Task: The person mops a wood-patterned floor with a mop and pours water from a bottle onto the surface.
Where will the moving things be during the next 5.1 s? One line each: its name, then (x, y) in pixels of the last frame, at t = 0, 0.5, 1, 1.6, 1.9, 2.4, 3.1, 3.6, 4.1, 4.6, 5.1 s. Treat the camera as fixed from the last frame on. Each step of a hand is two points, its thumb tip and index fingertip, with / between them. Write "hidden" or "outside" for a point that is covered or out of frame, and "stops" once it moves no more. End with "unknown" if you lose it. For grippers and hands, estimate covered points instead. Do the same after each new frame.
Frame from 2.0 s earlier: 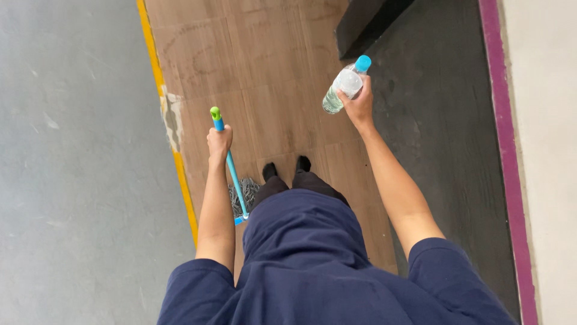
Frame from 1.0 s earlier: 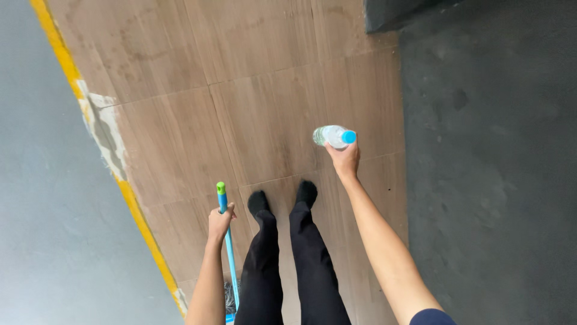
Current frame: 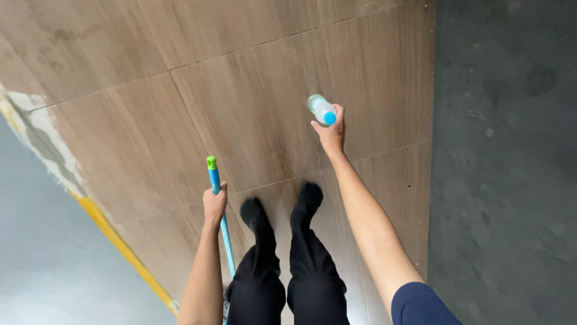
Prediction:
string mop with blue handle: (227, 242) (220, 287) outside outside outside hidden hidden hidden hidden hidden hidden
left hand: (224, 183)/(223, 198) (214, 216)/(215, 228) outside outside unknown
right hand: (313, 122)/(333, 107) (329, 156)/(364, 137) (345, 278)/(411, 236) unknown

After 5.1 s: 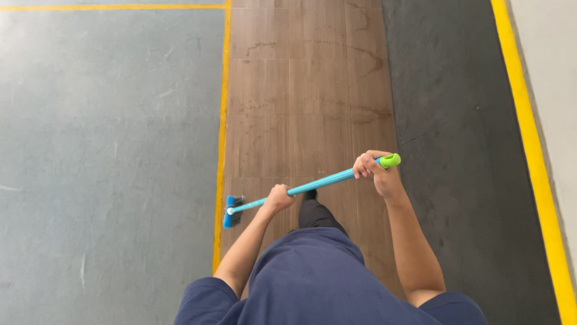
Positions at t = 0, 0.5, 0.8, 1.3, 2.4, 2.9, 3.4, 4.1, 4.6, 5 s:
string mop with blue handle: (298, 190) (290, 87) (281, 35) outside outside outside outside outside outside outside
left hand: (292, 194)/(291, 195) (285, 112)/(285, 112) (278, 67)/(277, 69) outside/(283, 4) outside outside outside outside outside outside
right hand: (362, 155)/(370, 171) (344, 25)/(352, 38) outside outside outside outside outside outside outside outside

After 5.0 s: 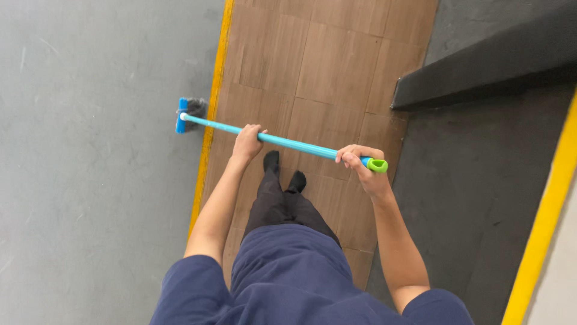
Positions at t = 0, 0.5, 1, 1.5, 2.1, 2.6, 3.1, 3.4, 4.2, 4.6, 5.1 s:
string mop with blue handle: (269, 138) (285, 123) (313, 122) (286, 133) (437, 144) (377, 153) (446, 161) (459, 170) (415, 168) (443, 192) (373, 185)
left hand: (267, 134)/(260, 137) (287, 127)/(289, 123) (313, 134)/(316, 128) (280, 140)/(278, 130) (422, 151)/(424, 148) (359, 156)/(361, 149) (421, 165)/(425, 162) (436, 173)/(440, 169) (392, 170)/(395, 167) (423, 196)/(427, 192) (361, 185)/(365, 183)
right hand: (346, 156)/(347, 167) (321, 128)/(322, 139) (370, 128)/(377, 142) (333, 150)/(334, 157) (503, 174)/(501, 184) (451, 177)/(444, 180) (535, 192)/(525, 196) (547, 207)/(541, 216) (496, 201)/(493, 209) (511, 217)/(500, 221) (440, 221)/(439, 233)

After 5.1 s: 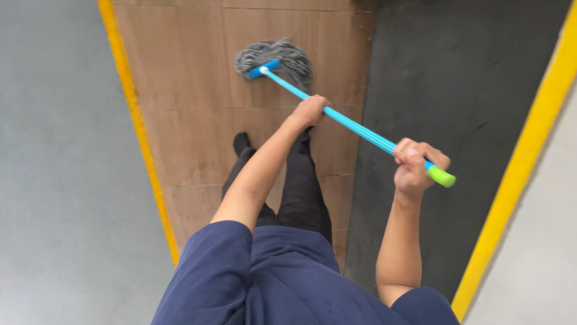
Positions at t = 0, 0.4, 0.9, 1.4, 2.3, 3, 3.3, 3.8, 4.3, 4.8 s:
string mop with blue handle: (333, 114) (196, 113) (324, 130) (406, 170) (281, 151) (219, 148) (170, 151) (194, 179) (159, 98) outside
left hand: (323, 113)/(329, 110) (194, 130)/(188, 103) (311, 121)/(314, 107) (400, 159)/(392, 157) (281, 134)/(272, 136) (236, 132)/(233, 133) (185, 134)/(182, 133) (207, 161)/(208, 156) (184, 90)/(185, 90) (154, 24)/outside
right hand: (413, 152)/(412, 167) (254, 151)/(261, 156) (383, 179)/(385, 185) (472, 210)/(465, 223) (337, 196)/(341, 199) (261, 207)/(274, 208) (204, 207)/(212, 211) (213, 201)/(229, 213) (160, 112)/(177, 129) (140, 32)/(153, 45)

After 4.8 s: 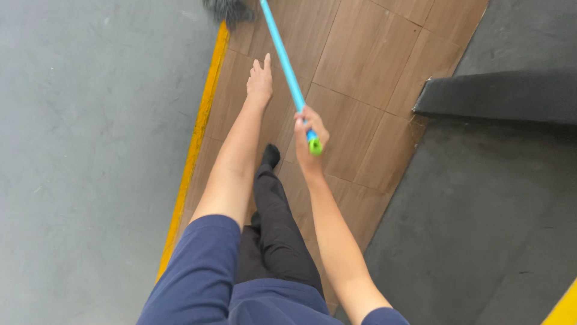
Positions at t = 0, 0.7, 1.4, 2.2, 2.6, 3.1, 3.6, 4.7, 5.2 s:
string mop with blue handle: (283, 59) (289, 198) (269, 247) (439, 294) (369, 263) (389, 280) (416, 312) (284, 286) outside
left hand: (266, 87)/(268, 53) (290, 172)/(294, 153) (260, 223)/(261, 220) (424, 276)/(418, 269) (350, 246)/(352, 238) (379, 252)/(369, 250) (403, 289)/(401, 284) (284, 253)/(279, 251) (369, 301)/(362, 295)
right hand: (299, 120)/(302, 131) (310, 261)/(315, 271) (315, 311)/(327, 313) outside outside outside outside outside outside

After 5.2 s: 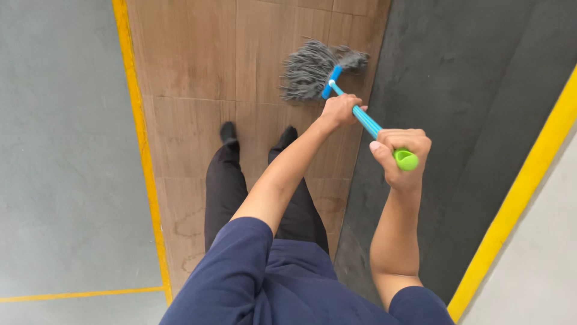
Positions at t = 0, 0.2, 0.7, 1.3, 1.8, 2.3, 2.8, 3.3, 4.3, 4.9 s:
string mop with blue handle: (360, 114) (344, 111) (193, 106) (257, 101) (173, 92) (218, 98) (413, 98) (424, 132) (432, 86) (380, 142)
left hand: (366, 110)/(357, 111) (348, 109)/(343, 107) (204, 102)/(200, 103) (280, 97)/(275, 100) (190, 87)/(186, 84) (213, 98)/(215, 93) (390, 93)/(394, 92) (394, 134)/(393, 128) (401, 72)/(408, 66) (361, 134)/(364, 132)
right hand: (379, 143)/(397, 157) (386, 150)/(406, 164) (243, 140)/(259, 141) (280, 144)/(303, 155) (221, 135)/(227, 133) (295, 134)/(306, 138) (499, 148)/(502, 162) (538, 136)/(525, 152) (479, 148)/(483, 164) (445, 187)/(443, 204)

